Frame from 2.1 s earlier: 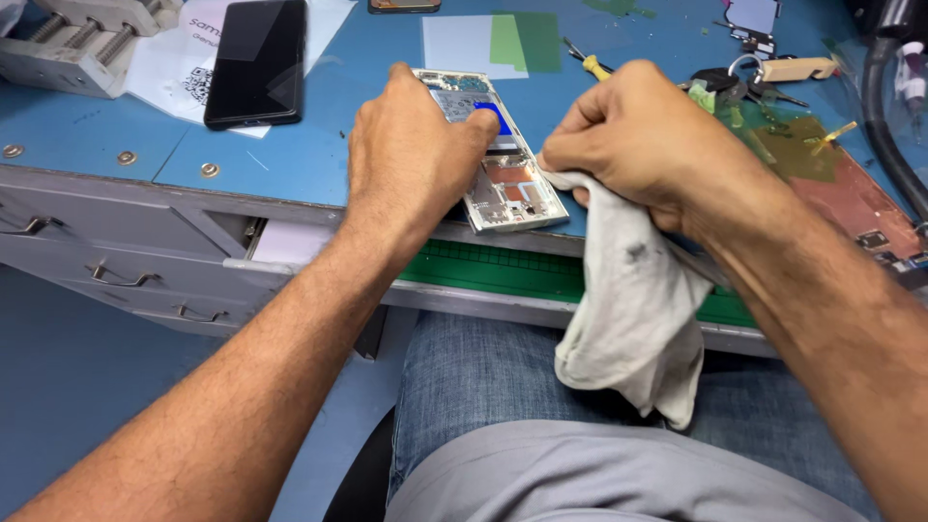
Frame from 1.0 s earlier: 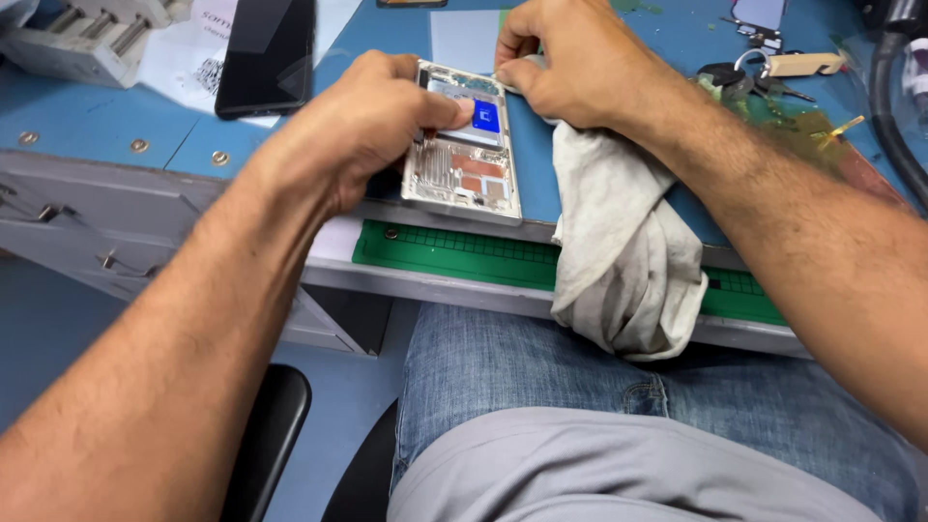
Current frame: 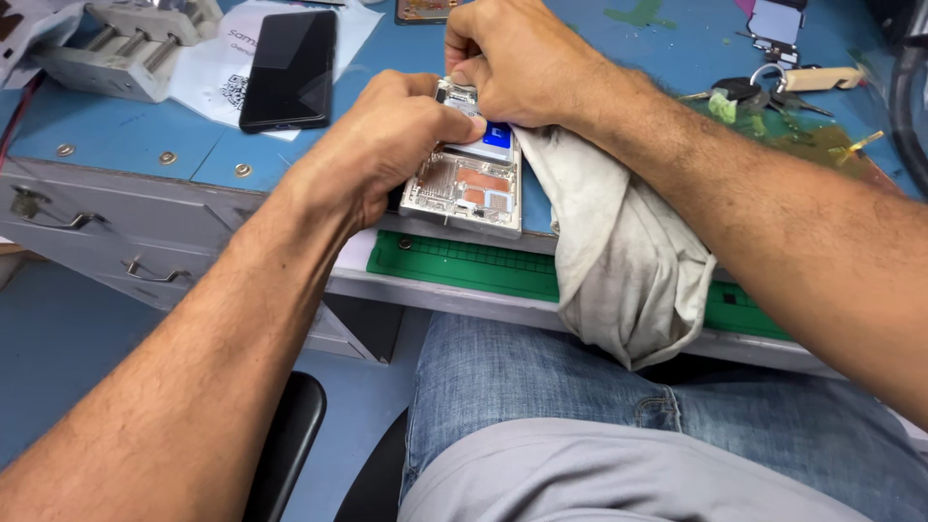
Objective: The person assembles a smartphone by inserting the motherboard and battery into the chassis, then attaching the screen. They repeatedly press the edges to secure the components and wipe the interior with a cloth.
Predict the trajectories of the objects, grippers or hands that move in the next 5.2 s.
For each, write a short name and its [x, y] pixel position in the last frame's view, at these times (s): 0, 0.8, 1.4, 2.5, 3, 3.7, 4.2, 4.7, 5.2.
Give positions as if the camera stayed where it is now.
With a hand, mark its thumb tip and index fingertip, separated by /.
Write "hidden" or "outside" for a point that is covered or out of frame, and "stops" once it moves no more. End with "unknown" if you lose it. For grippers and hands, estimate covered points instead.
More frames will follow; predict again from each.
open smartphone chassis: [468, 158] [462, 95] [456, 100] [449, 91] stops
stained white cloth: [626, 246] [659, 240] [578, 280] [586, 276] [586, 277] [595, 236] [586, 292] [588, 285] [584, 258]
left hand: [469, 131]/[460, 118] [450, 82]/[383, 52] [466, 96]/[435, 83] [462, 76]/[436, 79] [463, 77]/[443, 82] stops
right hand: [460, 73]/[464, 67] [677, 47]/[643, 41] [569, 149]/[573, 150] [557, 125]/[580, 137] [566, 128]/[580, 139] [528, 73]/[548, 84] [573, 156]/[581, 176] [568, 148]/[575, 175] [540, 98]/[557, 112]

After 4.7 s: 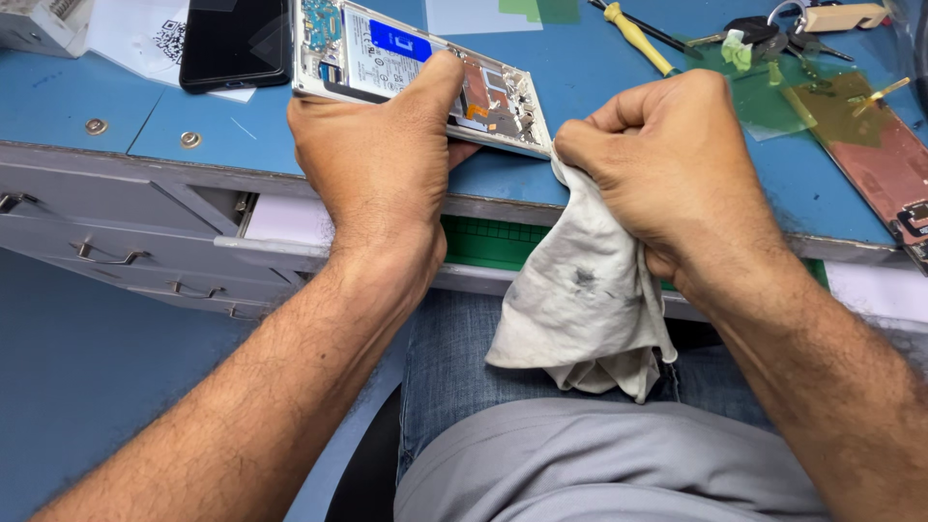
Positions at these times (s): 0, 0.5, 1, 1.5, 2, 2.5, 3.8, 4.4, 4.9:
open smartphone chassis: [426, 73] [421, 71] [429, 69] [484, 69] [483, 72] [433, 74] [452, 97] [469, 109] [464, 113]
stained white cloth: [583, 290] [578, 257] [592, 241] [596, 279] [597, 282] [622, 233] [611, 264] [625, 272] [626, 273]
left hand: [448, 59]/[425, 64] [445, 60]/[427, 62] [453, 53]/[407, 55] [497, 24]/[469, 78] [488, 29]/[458, 82] [448, 68]/[435, 53] [458, 88]/[451, 83] [474, 100]/[464, 91] [466, 97]/[457, 105]
right hand: [562, 138]/[570, 168] [530, 78]/[549, 94] [571, 52]/[566, 44] [577, 111]/[559, 101] [614, 117]/[589, 123] [620, 62]/[608, 44] [563, 107]/[571, 126] [611, 119]/[604, 118] [574, 121]/[581, 129]

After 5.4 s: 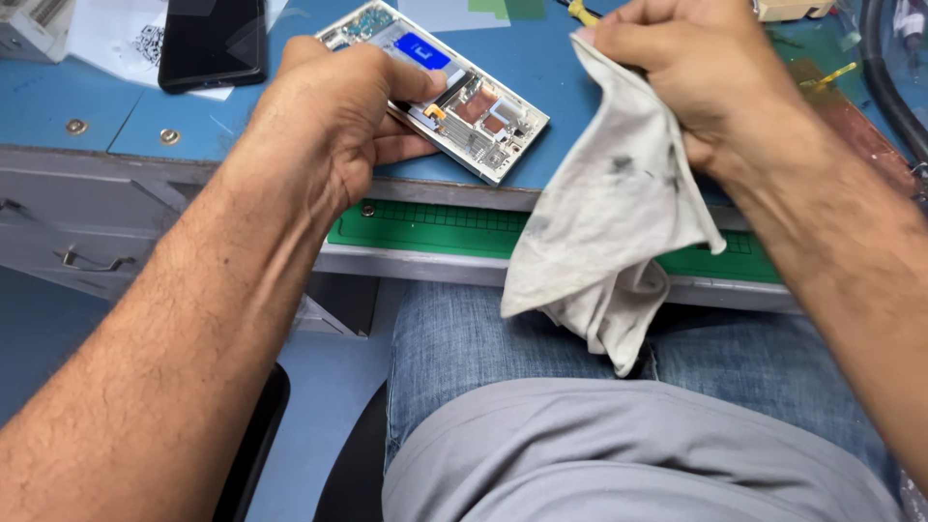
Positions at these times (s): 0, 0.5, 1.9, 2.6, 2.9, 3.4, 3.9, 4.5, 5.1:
open smartphone chassis: [435, 87] [430, 83] [425, 72] [427, 67] [425, 70] [423, 73] [426, 77] [418, 51] [403, 35]
stained white cloth: [609, 210] [596, 242] [591, 238] [589, 239] [580, 250] [586, 247] [586, 268] [633, 213] [573, 273]
left hand: [431, 80]/[420, 77] [434, 75]/[421, 71] [432, 66]/[424, 57] [434, 62]/[422, 51] [439, 65]/[427, 53] [439, 70]/[427, 51] [442, 76]/[431, 52] [416, 51]/[399, 2] [398, 25]/[390, 22]
right hand: [586, 26]/[590, 42] [545, 103]/[550, 102] [539, 96]/[542, 87] [507, 53]/[511, 47] [518, 59]/[518, 57] [494, 45]/[500, 44] [526, 70]/[527, 65] [630, 12]/[614, 16] [554, 102]/[527, 109]

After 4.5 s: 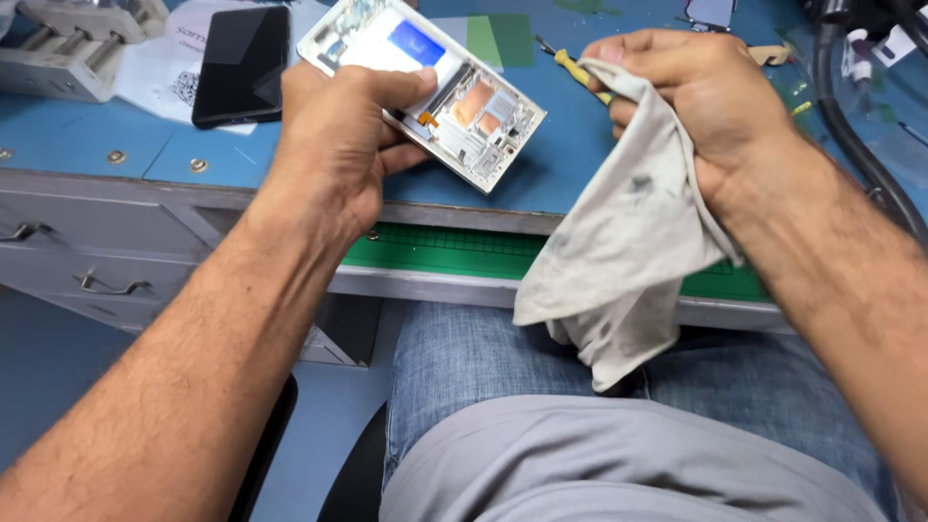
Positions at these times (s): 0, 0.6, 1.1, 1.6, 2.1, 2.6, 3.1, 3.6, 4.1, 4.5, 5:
open smartphone chassis: [426, 83] [413, 69] [457, 87] [467, 131] [468, 122] [459, 126] [454, 125] [452, 127] [462, 126] [448, 130] [450, 132]
stained white cloth: [624, 232] [568, 286] [613, 216] [596, 233] [581, 273] [575, 253] [572, 244] [575, 211] [584, 205] [579, 207] [584, 213]
left hand: [425, 83]/[410, 40] [410, 60]/[401, 57] [446, 83]/[461, 64] [479, 130]/[488, 119] [489, 127]/[390, 19] [476, 124]/[377, 56] [480, 125]/[376, 55] [479, 122]/[388, 67] [481, 127]/[393, 63] [465, 122]/[413, 74] [467, 126]/[430, 83]
right hand: [618, 52]/[603, 55] [550, 129]/[526, 135] [570, 45]/[569, 57] [549, 73]/[539, 73] [548, 169]/[545, 161] [539, 141]/[544, 157] [523, 106]/[534, 123] [485, 62]/[487, 66] [477, 52]/[483, 47] [463, 54]/[461, 41] [438, 50]/[441, 36]

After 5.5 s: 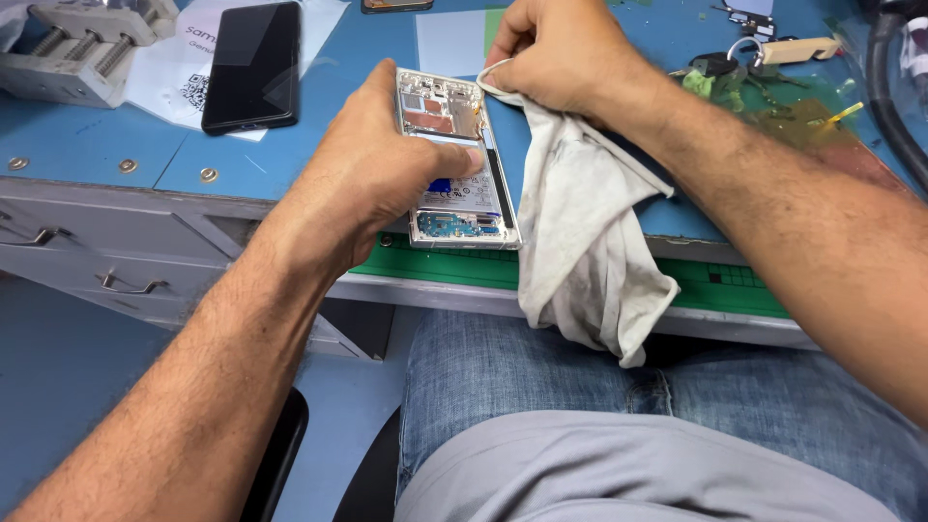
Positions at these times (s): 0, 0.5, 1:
stained white cloth: [587, 232] [579, 232] [579, 314]
right hand: [485, 82]/[493, 70] [493, 82]/[502, 76] [530, 192]/[540, 206]

